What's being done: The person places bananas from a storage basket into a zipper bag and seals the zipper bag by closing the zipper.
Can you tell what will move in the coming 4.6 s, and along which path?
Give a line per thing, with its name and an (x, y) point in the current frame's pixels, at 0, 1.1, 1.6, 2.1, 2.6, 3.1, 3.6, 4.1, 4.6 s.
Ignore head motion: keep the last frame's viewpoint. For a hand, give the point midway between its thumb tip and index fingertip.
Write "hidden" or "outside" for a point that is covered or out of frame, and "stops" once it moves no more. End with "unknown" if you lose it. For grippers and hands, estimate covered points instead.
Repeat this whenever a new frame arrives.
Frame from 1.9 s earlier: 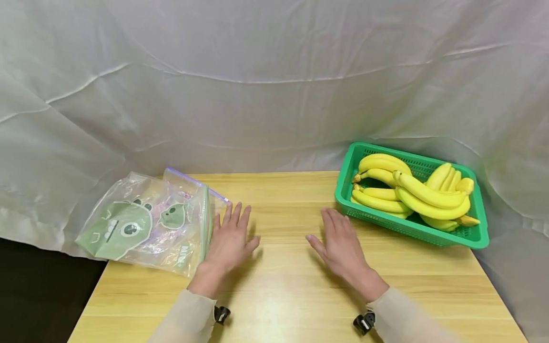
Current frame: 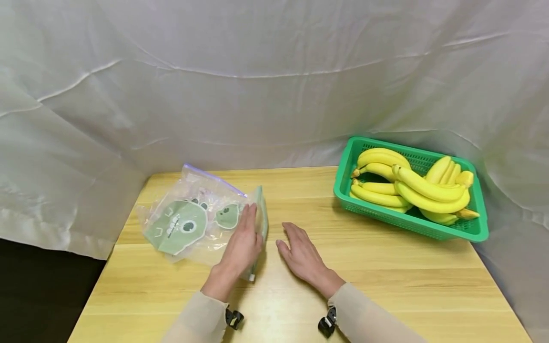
clear zipper bag with green cartoon print: (204, 227) (250, 224) (249, 225) (248, 223) (263, 208) (301, 197) (288, 208) (285, 226) (290, 222)
clear zipper bag with purple zip and pink print: (193, 195) (183, 217) stops
left hand: (256, 218) (302, 224) (296, 229) (288, 226) (277, 209) (268, 210) (251, 223) (265, 198) (256, 191)
right hand: (282, 231) (304, 230) (304, 237) (308, 232) (319, 213) (348, 191) (314, 192) (296, 213) (307, 210)

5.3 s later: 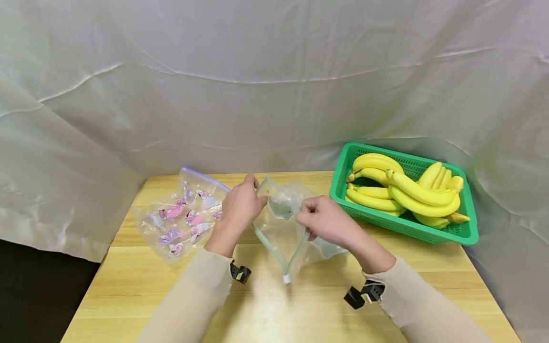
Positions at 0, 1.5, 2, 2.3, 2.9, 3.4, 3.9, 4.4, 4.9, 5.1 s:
left hand: (265, 192) (252, 221) (255, 212) (253, 208) (261, 211) (252, 215) (250, 209) (262, 224) (265, 220) (261, 217)
right hand: (307, 222) (310, 216) (311, 190) (300, 202) (315, 217) (323, 210) (305, 240) (308, 214) (302, 196) (308, 204)

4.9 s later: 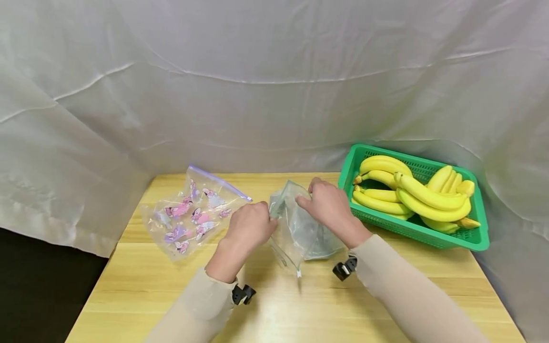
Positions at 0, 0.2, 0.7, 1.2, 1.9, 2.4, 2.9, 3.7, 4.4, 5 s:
bunch of yellow bananas: (432, 200) (432, 200) (432, 200) (432, 200) (432, 200) (432, 200) (423, 196) (423, 194) (412, 180) (409, 180)
left hand: (271, 220) (266, 217) (262, 211) stops
right hand: (308, 197) (314, 205) (322, 208) (322, 208) (317, 206) (367, 196) (423, 198) (424, 191) (420, 168) (412, 180)

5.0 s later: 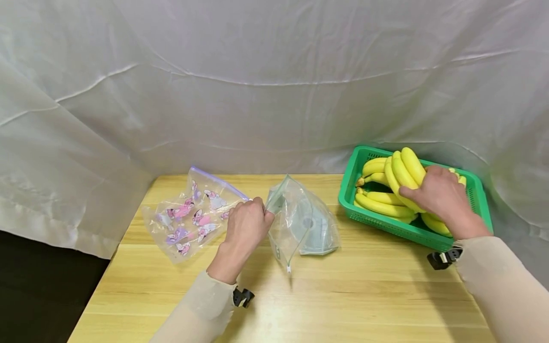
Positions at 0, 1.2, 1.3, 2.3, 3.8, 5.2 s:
clear zipper bag with green cartoon print: (300, 222) (302, 222) (299, 226) (298, 227) (303, 203) (303, 221)
bunch of yellow bananas: (413, 183) (355, 192) (337, 196) (308, 224) (295, 200) (289, 221)
left hand: (265, 215) (265, 213) (265, 213) (276, 215) (278, 214) (268, 215)
right hand: (416, 183) (359, 194) (343, 203) (310, 221) (297, 211) (307, 204)

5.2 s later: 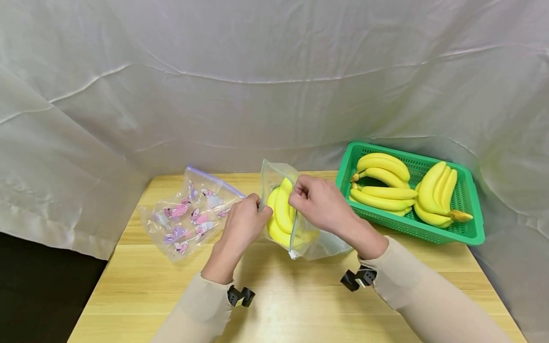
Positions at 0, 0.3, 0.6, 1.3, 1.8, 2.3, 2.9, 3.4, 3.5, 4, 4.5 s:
clear zipper bag with green cartoon print: (298, 215) (293, 217) (298, 229) (298, 238) (299, 240) (293, 236) (298, 226) (301, 234) (301, 235) stops
bunch of yellow bananas: (285, 215) (281, 218) (284, 226) (283, 238) (283, 239) (281, 237) (287, 223) (287, 234) stops
left hand: (265, 211) (257, 206) (256, 210) (264, 221) (265, 227) (258, 240) (263, 212) (269, 226) stops
right hand: (302, 198) (317, 203) (314, 214) (311, 210) (307, 209) (313, 233) (330, 218) (325, 227) (324, 227) (317, 217) (318, 215)

